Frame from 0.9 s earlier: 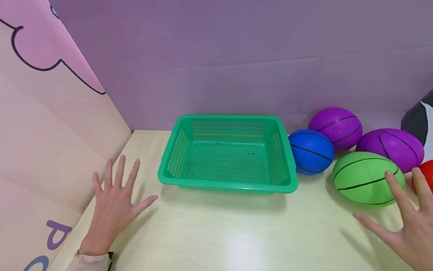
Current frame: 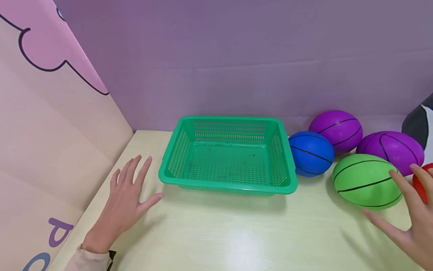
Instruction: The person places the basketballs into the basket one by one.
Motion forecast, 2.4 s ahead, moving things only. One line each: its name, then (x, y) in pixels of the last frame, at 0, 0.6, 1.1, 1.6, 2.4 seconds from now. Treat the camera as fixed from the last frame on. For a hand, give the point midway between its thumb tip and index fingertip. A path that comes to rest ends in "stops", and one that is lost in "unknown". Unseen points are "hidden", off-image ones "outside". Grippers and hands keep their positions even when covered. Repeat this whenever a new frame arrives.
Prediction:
left hand: (168, 174) (174, 155) (179, 154) (178, 160) (175, 161)
right hand: (381, 188) (372, 176) (366, 158) (359, 163) (355, 172)

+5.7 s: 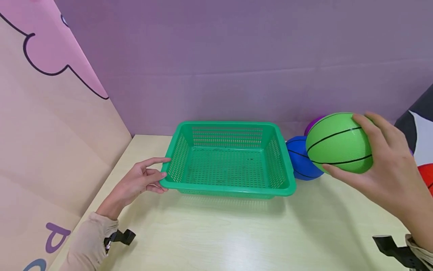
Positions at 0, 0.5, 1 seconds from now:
green basketball: (341, 145) (311, 136) (299, 132)
right hand: (343, 145) (314, 135) (302, 130)

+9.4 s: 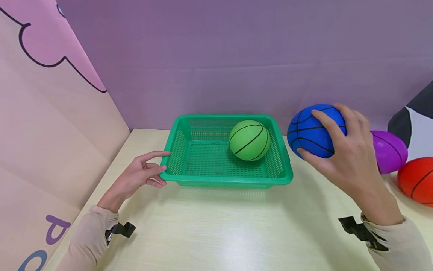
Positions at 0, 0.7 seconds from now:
blue basketball: (317, 133) (278, 123)
right hand: (312, 133) (275, 121)

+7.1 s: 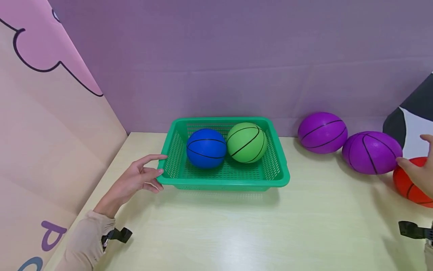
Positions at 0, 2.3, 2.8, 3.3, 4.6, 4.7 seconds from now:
red basketball: (418, 181) hidden hidden (398, 145) (285, 147) (279, 146)

